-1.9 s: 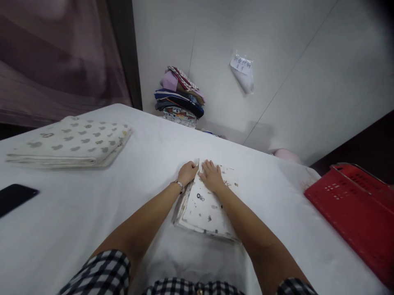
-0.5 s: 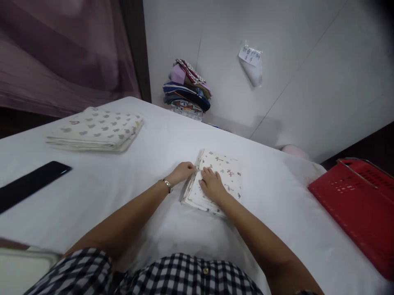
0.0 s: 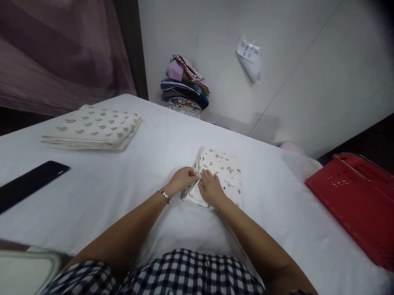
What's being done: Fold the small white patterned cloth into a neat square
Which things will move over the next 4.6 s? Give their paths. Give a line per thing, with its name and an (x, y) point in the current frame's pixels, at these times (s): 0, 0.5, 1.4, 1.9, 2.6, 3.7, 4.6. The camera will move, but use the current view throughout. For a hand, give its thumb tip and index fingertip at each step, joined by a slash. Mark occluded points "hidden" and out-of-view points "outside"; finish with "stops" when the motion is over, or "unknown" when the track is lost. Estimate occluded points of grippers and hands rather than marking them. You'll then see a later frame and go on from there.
small folded white cloth with tiny prints: (216, 177) (216, 178) (216, 178) (215, 178) (216, 181) (232, 195) (238, 196)
left hand: (198, 178)/(195, 178) (193, 178)/(192, 180) (196, 170)/(192, 168) (197, 170)/(193, 173) (201, 180)/(191, 166) (207, 181)/(209, 182) (212, 181)/(217, 183)
right hand: (200, 185)/(199, 174) (200, 186)/(197, 175) (195, 189)/(194, 176) (195, 190)/(194, 176) (241, 194)/(247, 185) (244, 197)/(242, 196) (227, 203)/(226, 207)

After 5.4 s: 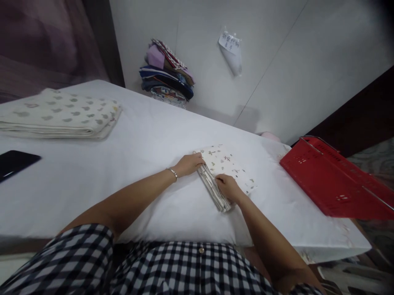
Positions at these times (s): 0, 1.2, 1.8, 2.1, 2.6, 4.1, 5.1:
right hand: (217, 180)/(214, 183) (212, 182)/(213, 186) (215, 179)/(214, 184) (215, 179)/(214, 183) (214, 180)/(213, 183) (218, 187)/(213, 175) (213, 192)/(210, 185)

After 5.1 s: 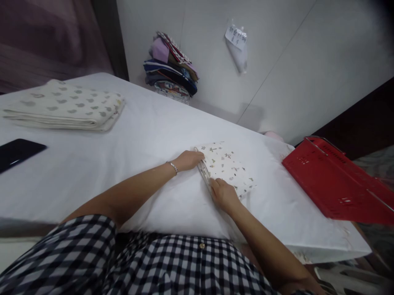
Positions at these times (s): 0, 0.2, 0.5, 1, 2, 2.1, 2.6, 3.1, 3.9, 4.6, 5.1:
small folded white cloth with tiny prints: (223, 171) (225, 171) (226, 172) (226, 170) (221, 172) (221, 172) (221, 173) (203, 148) stops
right hand: (213, 188)/(210, 181) (212, 192)/(209, 181) (214, 198)/(208, 187) (213, 202)/(207, 194) (252, 180)/(251, 174) (250, 176)/(251, 173) (242, 175)/(243, 174) (225, 144)/(227, 138) (226, 166)/(225, 170) (221, 169)/(221, 172) (221, 170)/(221, 174)

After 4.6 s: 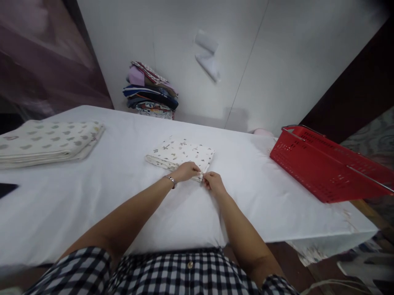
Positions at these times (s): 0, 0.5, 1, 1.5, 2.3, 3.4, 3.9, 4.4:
right hand: (203, 174)/(205, 178) (203, 176)/(204, 179) (205, 175)/(205, 176) (203, 173)/(206, 180) (203, 174)/(205, 181) (207, 167)/(207, 170) stops

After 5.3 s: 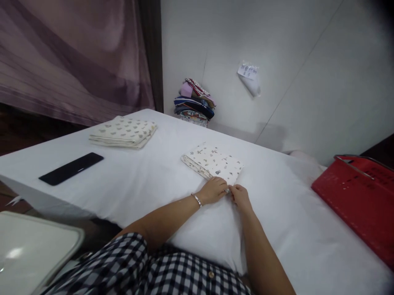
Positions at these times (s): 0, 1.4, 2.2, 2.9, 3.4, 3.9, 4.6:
left hand: (226, 192)/(227, 191) (183, 157)/(184, 157) (184, 157)/(188, 152) (184, 155)/(189, 151) (190, 164)/(197, 163) (188, 164)/(197, 163) (200, 159)/(200, 153)
right hand: (229, 185)/(233, 192) (225, 185)/(229, 187) (231, 187)/(229, 183) (226, 193)/(219, 186) (226, 195)/(219, 188) (201, 179)/(203, 166) (202, 172)/(206, 163)

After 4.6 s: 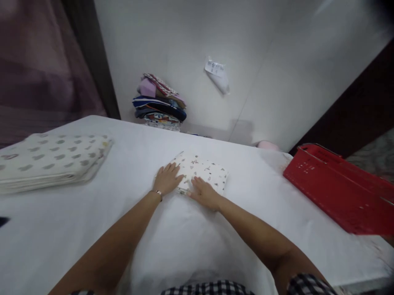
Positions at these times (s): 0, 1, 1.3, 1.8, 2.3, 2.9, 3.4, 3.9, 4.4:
left hand: (182, 175)/(181, 167) (182, 175)/(182, 167) (183, 174)/(181, 166) (183, 174)/(181, 166) (184, 175)/(182, 166) (185, 174)/(182, 166) (184, 174)/(181, 166) (206, 186)/(204, 174) (211, 193)/(209, 181)
right hand: (189, 193)/(190, 179) (230, 169)/(230, 173) (227, 172)/(230, 174) (229, 169)/(230, 171) (214, 182)/(213, 175) (219, 201)/(212, 199) (218, 205)/(214, 206) (219, 211)/(212, 208) (207, 179)/(205, 169)

